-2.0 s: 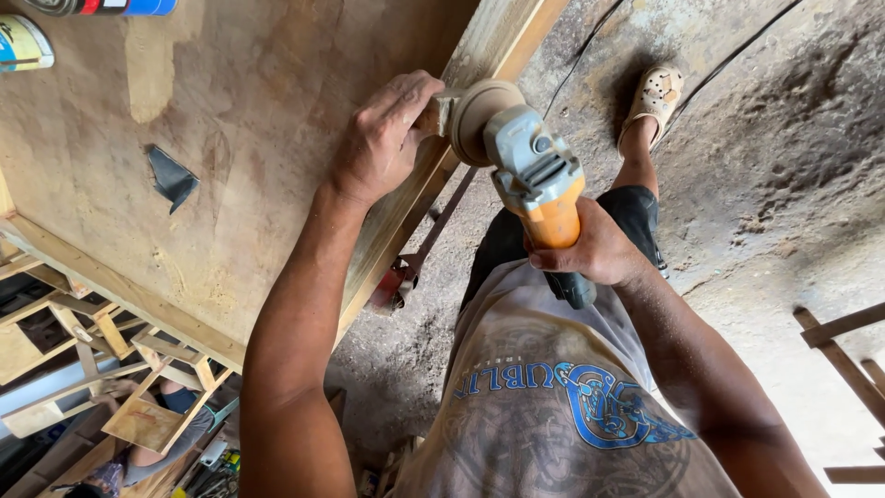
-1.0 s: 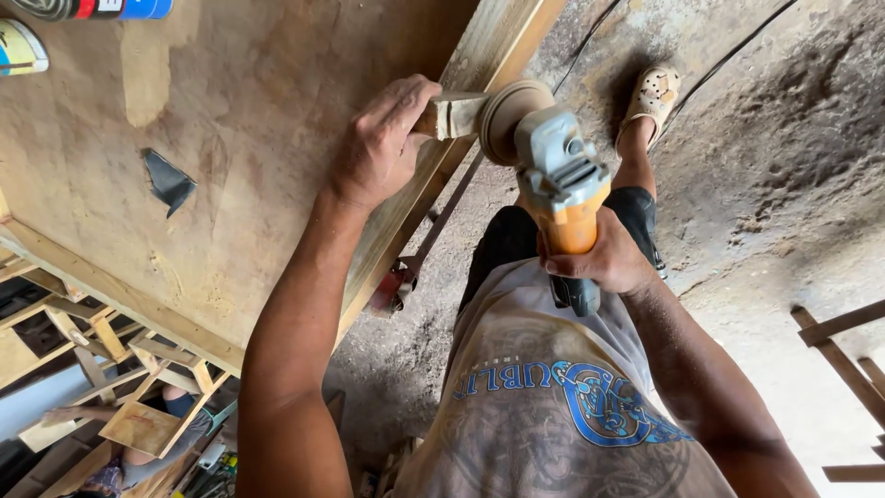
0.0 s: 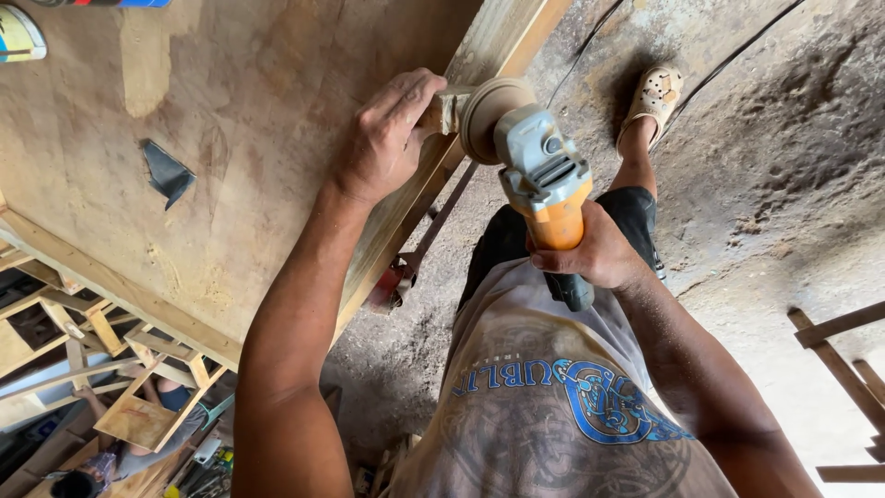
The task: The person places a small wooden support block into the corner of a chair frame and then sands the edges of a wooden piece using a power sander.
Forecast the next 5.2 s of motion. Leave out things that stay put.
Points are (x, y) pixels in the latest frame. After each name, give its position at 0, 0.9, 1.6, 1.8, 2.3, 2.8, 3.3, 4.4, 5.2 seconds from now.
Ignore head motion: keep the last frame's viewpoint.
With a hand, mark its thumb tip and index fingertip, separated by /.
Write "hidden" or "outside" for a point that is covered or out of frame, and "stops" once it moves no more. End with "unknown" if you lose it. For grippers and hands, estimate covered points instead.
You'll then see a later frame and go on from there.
right hand: (530, 265)/(529, 229) (536, 268)/(536, 233) (534, 248)/(525, 218) (551, 249)/(541, 227) (531, 254)/(529, 229) (533, 244)/(529, 219) (530, 245)/(528, 218) (540, 252)/(531, 228) (538, 257)/(536, 230)

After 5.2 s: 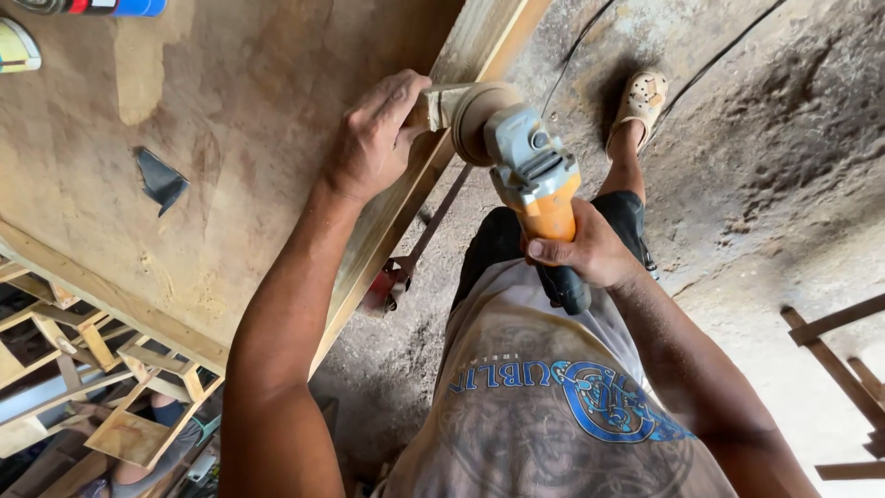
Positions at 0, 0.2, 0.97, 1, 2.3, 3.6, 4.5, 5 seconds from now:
orange angle grinder sander: (534, 191) (521, 189) (525, 173) (526, 176) (298, 220) (207, 167) (209, 176) (209, 176)
small wooden support block: (434, 108) (424, 115) (424, 110) (424, 111) hidden outside hidden hidden
left hand: (418, 121)/(424, 80) (416, 123)/(425, 82) (420, 125)/(425, 81) (420, 125)/(424, 81) (424, 366)/(350, 319) (275, 175)/(261, 201) unknown
right hand: (527, 251)/(526, 226) (520, 247)/(517, 217) (525, 238)/(521, 211) (526, 239)/(521, 211) (345, 285)/(346, 236) outside unknown

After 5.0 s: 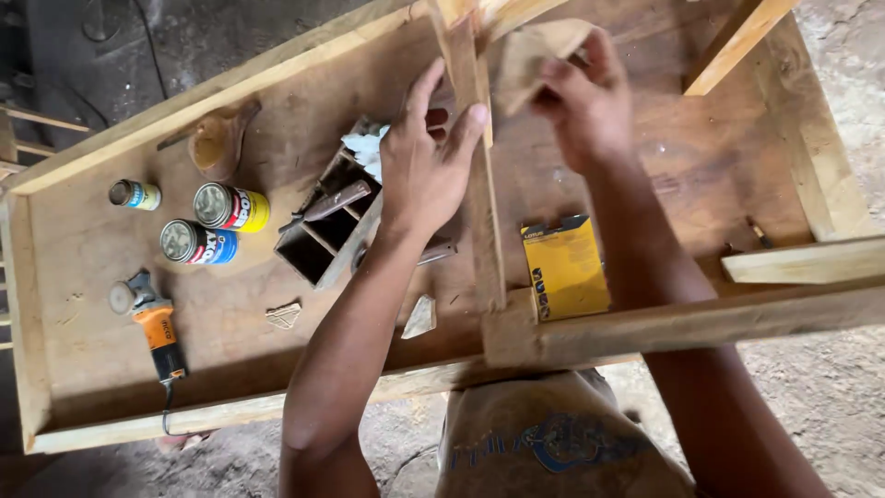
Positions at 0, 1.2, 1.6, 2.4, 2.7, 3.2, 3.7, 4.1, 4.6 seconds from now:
small wooden support block: (534, 61) (502, 31) (501, 25) (501, 22) (497, 31) (514, 29) (512, 21) (520, 16) (531, 55)
left hand: (485, 115)/(436, 65) (509, 87)/(460, 37) (509, 79)/(447, 9) (512, 86)/(445, 23) (501, 99)/(433, 62) (509, 109)/(446, 64) (507, 107)/(445, 58) (505, 106)/(448, 60) (507, 100)/(453, 54)
right hand: (552, 68)/(558, 37) (511, 34)/(503, 39) (514, 36)/(499, 45) (517, 35)/(496, 37) (521, 38)/(499, 40) (550, 13)/(516, 18) (549, 9)/(506, 0) (557, 1)/outside (570, 36)/(530, 20)

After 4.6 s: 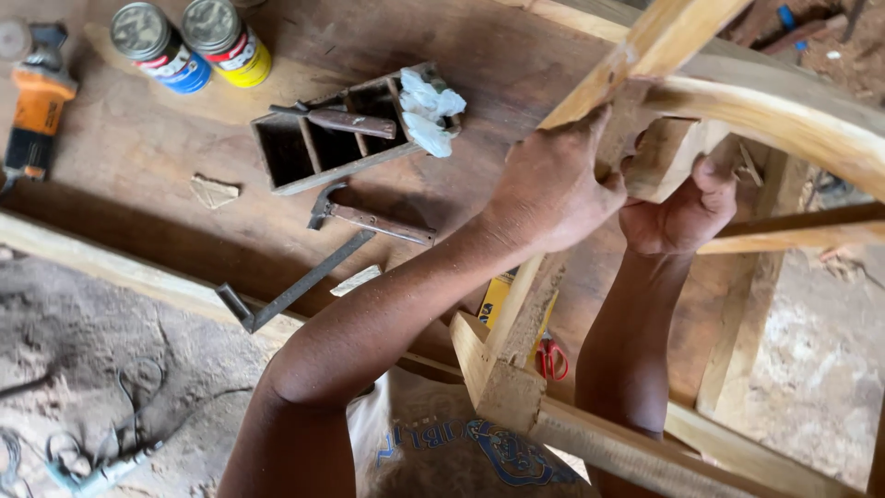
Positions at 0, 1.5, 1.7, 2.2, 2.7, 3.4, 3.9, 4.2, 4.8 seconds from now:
orange angle grinder sander: (39, 100) (39, 100) (56, 87) outside (17, 315) (41, 343) (19, 358) (32, 354) (19, 339)
small wooden support block: (672, 156) outside outside outside (51, 215) (40, 224) (70, 219) (49, 250) (49, 255)
left hand: (619, 175)/(601, 97) outside outside outside (95, 247)/(85, 219) (29, 363)/(44, 360) (91, 206)/(126, 199) (88, 243)/(110, 230) (84, 291)/(100, 238)
right hand: (706, 163)/(681, 121) (59, 173)/(99, 165) (69, 133)/(122, 132) outside/(32, 161) (39, 363)/(95, 335) (46, 353)/(100, 338) outside/(46, 363) outside/(33, 370) outside/(22, 357)

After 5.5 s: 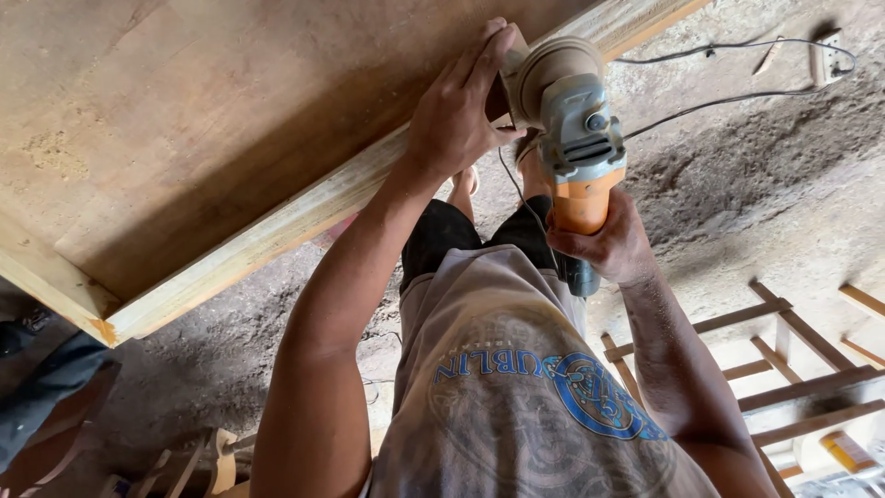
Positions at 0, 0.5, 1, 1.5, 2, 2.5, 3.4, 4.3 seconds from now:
orange angle grinder sander: (579, 166) (578, 168) (609, 166) (586, 161) (574, 162) (624, 158) (591, 156) (754, 151)
small wooden support block: (513, 80) (513, 80) (516, 83) (515, 79) (505, 84) (519, 84) (510, 81) outside
left hand: (526, 132)/(508, 30) (522, 130)/(508, 29) (519, 141)/(501, 33) (517, 133)/(508, 28) (521, 132)/(509, 32) (518, 140)/(508, 29) (513, 136)/(503, 29) (351, 2)/outside
right hand: (548, 241)/(557, 215) (545, 236)/(553, 212) (561, 236)/(578, 207) (551, 228)/(564, 197) (550, 232)/(559, 207) (579, 228)/(584, 201) (563, 227)/(571, 193) (694, 194)/(705, 159)

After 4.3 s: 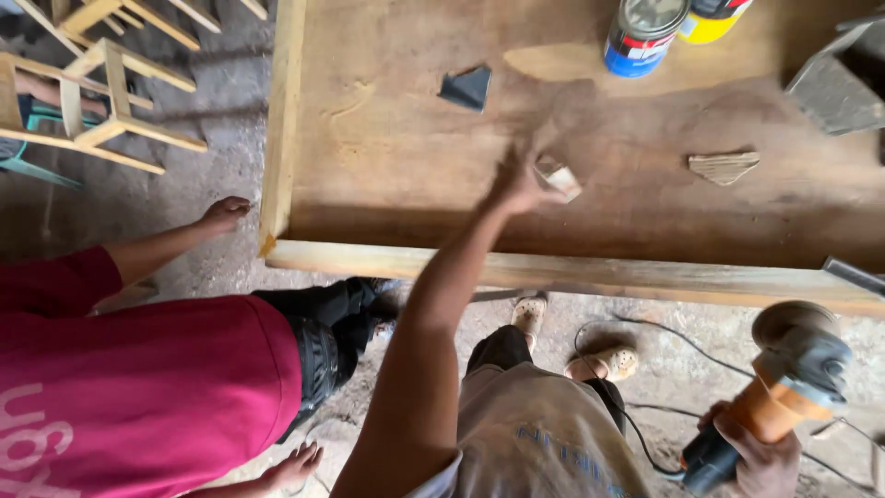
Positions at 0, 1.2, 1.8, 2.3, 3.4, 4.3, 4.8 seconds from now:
orange angle grinder sander: (774, 398) outside (829, 201) (605, 118) (596, 135) (618, 135) (618, 135)
small wooden support block: (557, 178) (551, 184) (551, 184) (542, 162) (499, 119) outside outside
left hand: (564, 190)/(541, 131) (824, 468)/(876, 460) (736, 344)/(735, 302) (555, 198)/(558, 185) (490, 147)/(467, 120) outside outside
right hand: (723, 428)/(739, 410) (872, 372)/(857, 345) (756, 260)/(758, 229) (609, 155)/(622, 122) (637, 190)/(635, 142) outside outside

